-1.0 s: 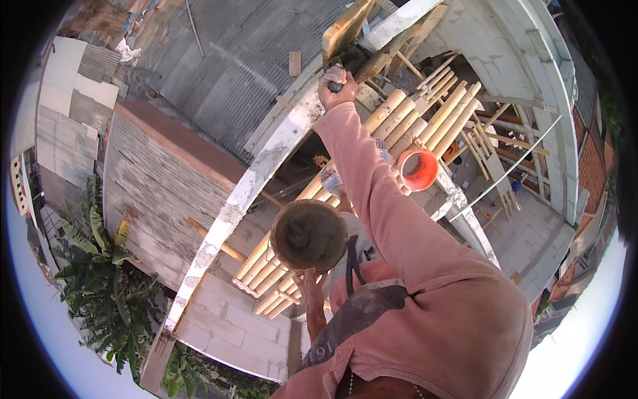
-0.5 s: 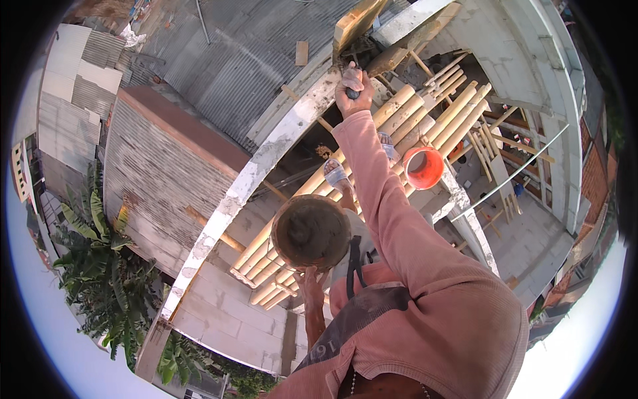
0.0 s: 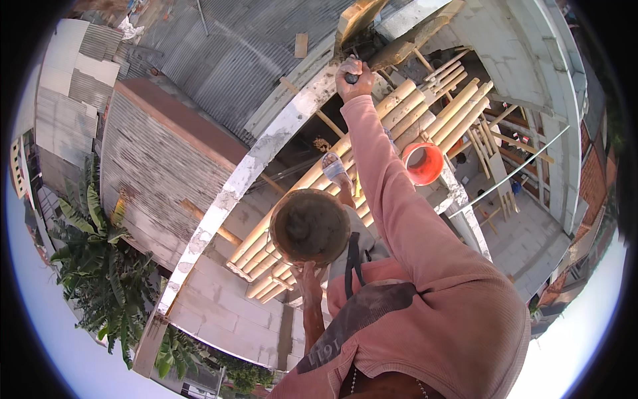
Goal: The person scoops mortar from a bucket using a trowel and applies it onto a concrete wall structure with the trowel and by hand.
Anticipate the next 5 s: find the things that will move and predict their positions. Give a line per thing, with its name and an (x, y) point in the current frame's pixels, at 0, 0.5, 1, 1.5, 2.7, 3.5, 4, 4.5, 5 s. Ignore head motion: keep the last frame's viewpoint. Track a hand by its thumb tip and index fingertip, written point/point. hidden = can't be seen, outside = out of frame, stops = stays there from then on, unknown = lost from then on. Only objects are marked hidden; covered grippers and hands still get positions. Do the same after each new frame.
brown mortar bucket: (310, 227) (316, 205) (336, 199) (315, 183) (302, 236) (299, 230) (301, 229) (312, 224) (299, 229)
pointed metal trowel: (353, 62) (359, 183) (345, 208) (334, 199) (348, 60) (353, 92) (343, 89) (366, 57) (348, 56)
left hand: (312, 264)/(303, 261) (314, 240)/(301, 239) (327, 232)/(312, 228) (305, 221)/(291, 216) (300, 270)/(291, 267) (297, 264)/(286, 261) (300, 264)/(290, 261) (303, 265)/(296, 262) (296, 265)/(287, 261)
right hand: (364, 62)/(357, 58) (396, 196)/(393, 184) (367, 218)/(369, 210) (372, 216)/(368, 199) (312, 77)/(323, 74) (363, 109)/(362, 116) (347, 104)/(338, 110) (341, 74)/(347, 78) (332, 70)/(342, 71)

